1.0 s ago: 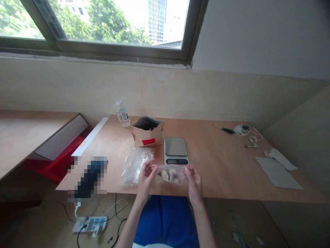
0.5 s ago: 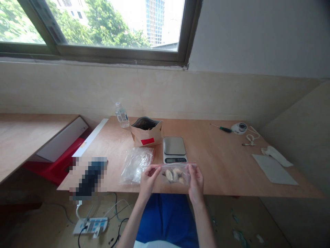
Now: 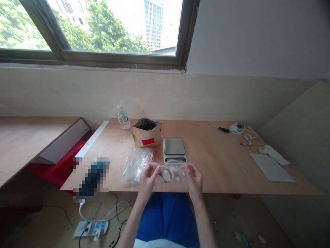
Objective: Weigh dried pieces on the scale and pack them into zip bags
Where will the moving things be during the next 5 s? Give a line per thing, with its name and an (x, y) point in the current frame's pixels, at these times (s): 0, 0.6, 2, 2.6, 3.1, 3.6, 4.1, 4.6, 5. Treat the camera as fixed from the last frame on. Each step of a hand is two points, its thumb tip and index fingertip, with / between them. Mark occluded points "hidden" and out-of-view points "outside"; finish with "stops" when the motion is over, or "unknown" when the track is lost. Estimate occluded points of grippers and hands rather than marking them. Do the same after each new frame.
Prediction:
left hand: (160, 167)/(160, 168) (162, 169)/(162, 169) (160, 166)/(162, 165) (159, 167)/(160, 168) (162, 168)/(164, 168) (162, 169)/(163, 170) (165, 169)/(166, 169) (164, 171)/(165, 171) (166, 172)/(167, 170)
right hand: (185, 165)/(183, 165) (187, 165)/(185, 168) (176, 167)/(174, 165) (177, 167)/(175, 167) (179, 167)/(177, 167) (176, 168)/(174, 169) (177, 166)/(176, 167) (176, 169)/(174, 167) (175, 168)/(175, 169)

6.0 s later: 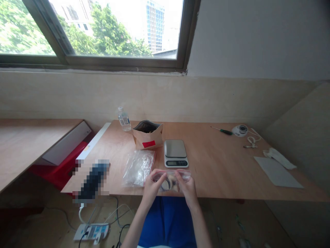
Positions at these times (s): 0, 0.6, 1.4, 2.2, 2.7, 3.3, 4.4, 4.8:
right hand: (176, 172)/(175, 172) (178, 172)/(176, 172) (176, 174)/(177, 177) (174, 177)/(175, 179) (173, 176)/(174, 179) (173, 176)/(173, 176) stops

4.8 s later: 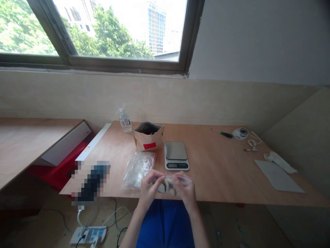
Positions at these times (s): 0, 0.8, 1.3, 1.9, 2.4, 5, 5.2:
zip bag of pale dried slices: (168, 185) (169, 185) (170, 184) (168, 184) (188, 176) (213, 158) (213, 158)
left hand: (164, 176)/(164, 178) (165, 176)/(167, 178) (160, 175)/(162, 179) (151, 169)/(158, 183) (148, 169)/(160, 175) unknown
right hand: (174, 175)/(174, 179) (175, 177)/(173, 179) (183, 173)/(176, 176) (184, 175)/(176, 175) (200, 171)/(196, 171) (205, 163)/(213, 156) (205, 163)/(213, 156)

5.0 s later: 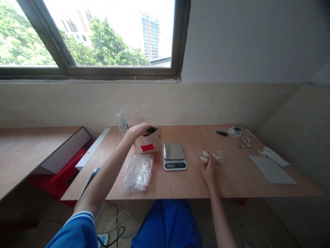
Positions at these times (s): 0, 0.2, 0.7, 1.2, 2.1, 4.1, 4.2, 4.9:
bunch of brown dried pieces: hidden (149, 129) (147, 126) (179, 137) (176, 148) stops

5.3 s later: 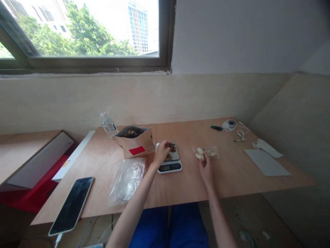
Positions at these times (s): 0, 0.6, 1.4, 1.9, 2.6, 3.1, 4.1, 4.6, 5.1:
clear zip bag with red seal: hidden hidden hidden hidden (131, 180) (155, 171) stops
bunch of brown dried pieces: (170, 152) (170, 152) (170, 152) (170, 152) (170, 152) (170, 152) (168, 149) (164, 154) (162, 156)
left hand: (170, 146)/(173, 145) (165, 140)/(168, 139) (166, 159)/(168, 157) (162, 162)/(165, 160) (142, 175)/(143, 175) (148, 175)/(147, 170) (147, 166)/(147, 167) stops
right hand: (200, 159)/(203, 153) (200, 159)/(203, 153) (200, 160)/(202, 153) (200, 160)/(202, 153) (202, 169)/(201, 164) (161, 174)/(162, 168) (166, 157)/(164, 152) (154, 167)/(153, 160) (164, 153)/(160, 148)

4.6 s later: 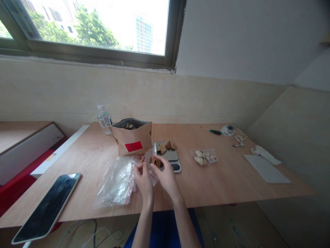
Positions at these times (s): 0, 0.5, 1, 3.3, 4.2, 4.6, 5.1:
clear zip bag with red seal: (150, 167) (153, 167) (152, 167) (151, 168) (160, 167) (162, 176) (165, 175)
bunch of brown dried pieces: (163, 151) (161, 153) (159, 153) (150, 165) (161, 168) (162, 178) (166, 177)
left hand: (146, 162)/(146, 164) (144, 162)/(144, 164) (143, 161)/(142, 163) (141, 161)/(144, 155) (148, 163)/(148, 153) (153, 165)/(154, 164) (153, 166)/(155, 166)
right hand: (152, 164)/(151, 156) (164, 149)/(159, 144) (157, 151)/(159, 143) (166, 156)/(162, 150) (170, 169)/(166, 161) (175, 171)/(168, 167) (180, 168)/(175, 165)

